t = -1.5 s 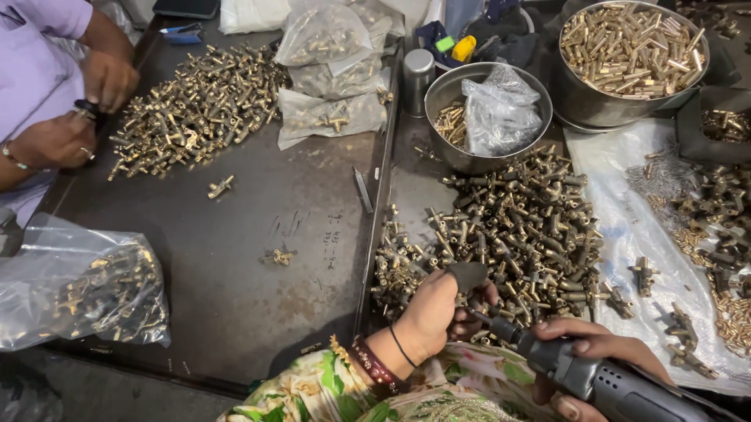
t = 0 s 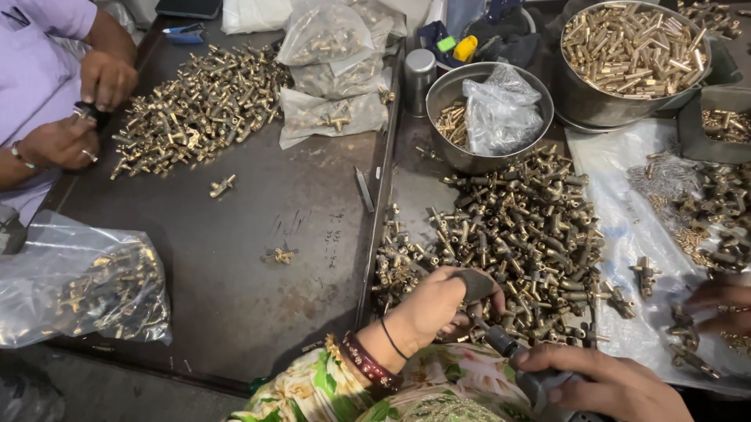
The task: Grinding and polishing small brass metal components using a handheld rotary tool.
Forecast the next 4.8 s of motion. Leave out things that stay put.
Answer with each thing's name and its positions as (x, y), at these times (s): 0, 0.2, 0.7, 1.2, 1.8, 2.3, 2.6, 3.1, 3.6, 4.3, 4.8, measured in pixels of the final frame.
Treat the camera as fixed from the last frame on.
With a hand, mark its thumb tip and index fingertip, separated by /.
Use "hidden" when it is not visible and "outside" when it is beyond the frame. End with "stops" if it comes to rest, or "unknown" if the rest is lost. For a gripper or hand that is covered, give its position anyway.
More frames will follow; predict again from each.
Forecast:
gray handheld rotary tool: (557, 393) (554, 393) (546, 395) (590, 383) outside outside outside (627, 374) (624, 340) (606, 321) (565, 384)
cross-shaped brass fitting: (472, 312) (472, 313) (472, 316) (391, 265) (224, 220) stops
cross-shaped brass fitting: hidden hidden hidden hidden hidden hidden (445, 215) (459, 292) (444, 250) (435, 259) (217, 173)
left hand: (482, 278)/(498, 303) (482, 285)/(501, 306) (490, 291)/(500, 316) (389, 247)/(395, 264) (431, 245)/(431, 236) (407, 252)/(418, 239) (408, 215)/(420, 202) (468, 260)/(479, 287) (462, 238)/(485, 267) (445, 270)/(464, 259) (438, 228)/(439, 223)
right hand: (566, 416)/(559, 409) (555, 414)/(554, 393) outside/(543, 404) (541, 395)/(547, 362) (564, 404)/(590, 375) (568, 402)/(594, 375) (577, 396)/(596, 357) (555, 371)/(569, 330) (565, 348)/(579, 300) (560, 336)/(564, 293) (512, 388)/(522, 350)

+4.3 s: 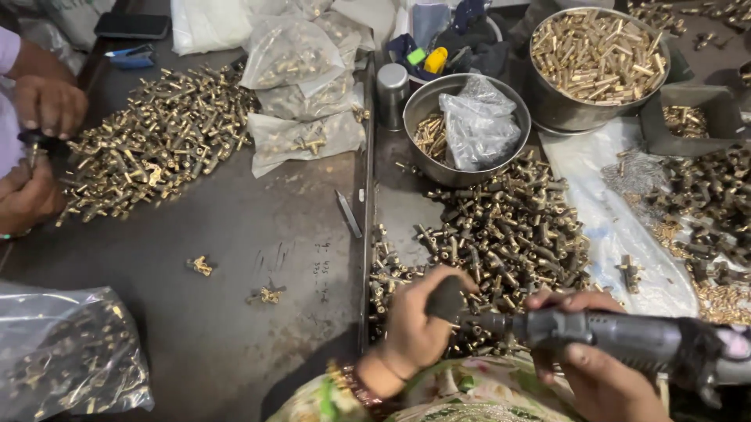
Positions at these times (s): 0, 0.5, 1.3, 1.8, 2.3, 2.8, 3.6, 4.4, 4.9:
gray handheld rotary tool: (616, 338) (580, 402) (681, 390) (671, 421) (668, 399) (609, 380) (598, 354) (624, 390) (583, 408)
cross-shaped brass fitting: (455, 316) (193, 231) (193, 231) (193, 231) hidden hidden hidden hidden hidden
cross-shaped brass fitting: hidden hidden (471, 297) (501, 317) (477, 318) (431, 292) hidden hidden hidden
cross-shaped brass fitting: hidden hidden hidden hidden hidden hidden (447, 271) (490, 317) (467, 311)
left hand: (446, 297)/(464, 283) (428, 244)/(427, 238) (472, 259)/(477, 271) (497, 276)/(513, 309) (465, 284)/(489, 292) (430, 261)/(443, 271) (440, 243)/(442, 244) (453, 261)/(478, 289) (454, 265)/(477, 293)
right hand: (573, 357)/(569, 310) (526, 411)/(533, 371) (605, 392)/(625, 346) (601, 416)/(618, 375) (595, 405)/(616, 354) (551, 381)/(563, 337) (537, 358)/(552, 319) (561, 392)/(576, 349) (540, 417)/(545, 380)

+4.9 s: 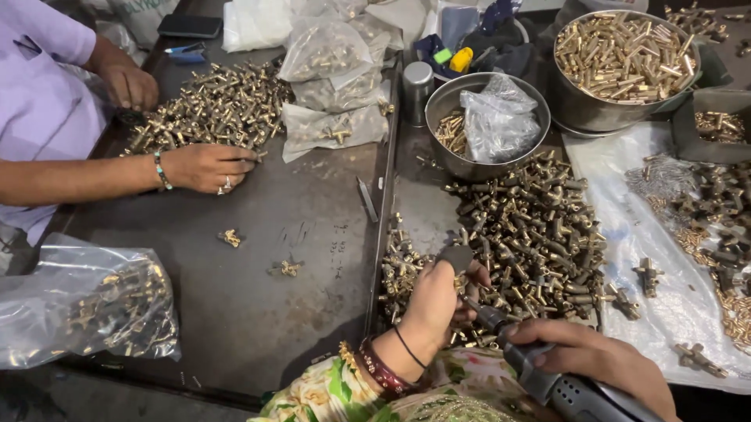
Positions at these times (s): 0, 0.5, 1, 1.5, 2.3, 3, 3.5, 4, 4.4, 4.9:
gray handheld rotary tool: (575, 393) (568, 384) (584, 392) (599, 387) (617, 339) (623, 338) (617, 338) (602, 349) (626, 359) (634, 339)
cross-shaped brass fitting: (462, 285) (456, 296) (221, 201) hidden hidden hidden hidden hidden hidden hidden
cross-shaped brass fitting: hidden hidden hidden hidden (477, 294) (470, 292) (447, 283) (381, 281) (470, 302) (470, 308)
left hand: (462, 254)/(483, 282) (457, 266)/(477, 284) (415, 226)/(413, 223) (398, 232)/(402, 228) (472, 261)/(494, 278) (465, 262)/(489, 275) (440, 262)/(460, 275) (372, 260)/(392, 257) (472, 265)/(487, 290) (462, 277)/(485, 277)
right hand: (532, 400)/(539, 363) (548, 388)/(535, 352) (534, 401)/(548, 363) (555, 386)/(573, 351) (564, 352)/(569, 307) (568, 349)/(579, 304) (588, 354)/(596, 309) (560, 362)/(570, 321) (575, 375)/(585, 325) (600, 352)/(595, 309)

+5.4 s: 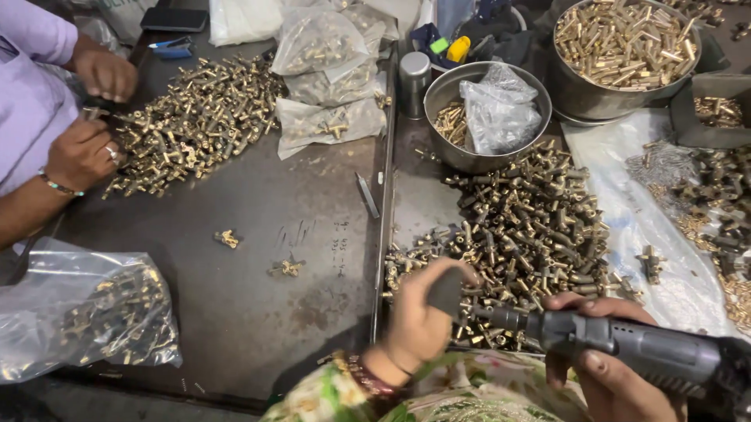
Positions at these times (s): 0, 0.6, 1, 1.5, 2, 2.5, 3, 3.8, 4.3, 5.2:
gray handheld rotary tool: (634, 345) (609, 375) (615, 348) (624, 375) (572, 401) (589, 402) (605, 404) (622, 362) (632, 339) (620, 345)
cross-shaped brass fitting: (461, 309) (248, 219) (248, 219) hidden hidden hidden hidden hidden hidden hidden
cross-shaped brass fitting: hidden hidden (456, 293) (453, 301) (456, 310) (325, 243) (230, 195) (230, 195) hidden hidden
cross-shaped brass fitting: hidden hidden hidden hidden hidden hidden hidden (468, 299) (472, 303) (318, 234)
left hand: (450, 283)/(474, 279) (444, 236)/(446, 229) (459, 257)/(463, 275) (453, 259)/(479, 292) (469, 277)/(487, 305) (375, 241)/(375, 251) (435, 237)/(444, 234) (471, 262)/(481, 284) (465, 267)/(490, 283) (429, 254)/(428, 231)
right hand: (595, 360)/(593, 311) (552, 376)/(564, 335) (558, 356)/(575, 314) (563, 384)/(575, 334) (573, 392)/(547, 370) (590, 406)/(567, 372) (566, 415)/(567, 374) (560, 369)/(574, 328) (602, 352)/(592, 299) (556, 347)/(574, 308)

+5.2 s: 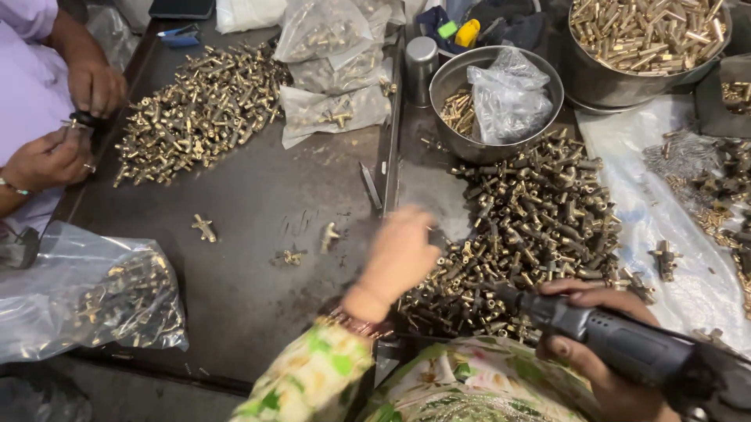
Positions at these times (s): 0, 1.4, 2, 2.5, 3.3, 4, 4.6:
gray handheld rotary tool: (622, 340) (581, 294) (561, 294) (562, 293) (607, 300) (651, 308) (656, 313)
cross-shaped brass fitting: hidden (432, 256) (434, 261) (440, 262) (294, 276) stops
cross-shaped brass fitting: hidden hidden hidden hidden hidden (432, 210) (475, 263)
left hand: (428, 246)/(427, 223) (419, 232)/(443, 245) (436, 239)/(460, 258) (443, 242)/(462, 256) (441, 232)/(432, 232) (448, 211)/(455, 207) (478, 223)/(504, 257)
right hand: (556, 342)/(575, 302) (515, 295)/(530, 254) (530, 303)/(531, 270) (521, 301)/(525, 269) (548, 295)/(558, 272) (566, 303)/(589, 264) (600, 328)/(600, 276)

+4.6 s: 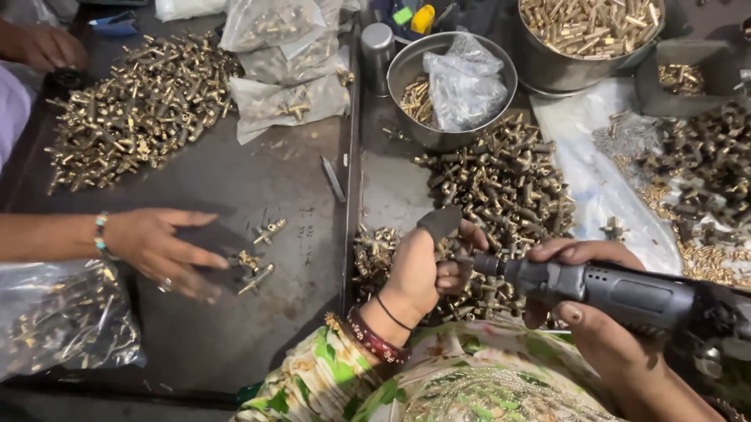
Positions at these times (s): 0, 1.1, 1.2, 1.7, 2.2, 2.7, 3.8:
gray handheld rotary tool: (622, 293) (616, 279) (616, 284) (621, 304) (624, 317) (639, 333) (604, 315)
cross-shaped brass fitting: (449, 250) (444, 264) (444, 266) (451, 272) (447, 269) (452, 281) (240, 190)
left hand: (450, 210)/(476, 244) (450, 228)/(478, 238) (449, 231)/(477, 241) (458, 242)/(482, 252) (456, 232)/(481, 257) (466, 245)/(487, 272) (381, 232)/(385, 228)
right hand: (569, 311)/(569, 258) (591, 291)/(577, 250) (586, 300)/(575, 256) (571, 324)/(567, 270) (575, 332)/(578, 277) (598, 351)/(588, 292) (558, 326)/(552, 286)

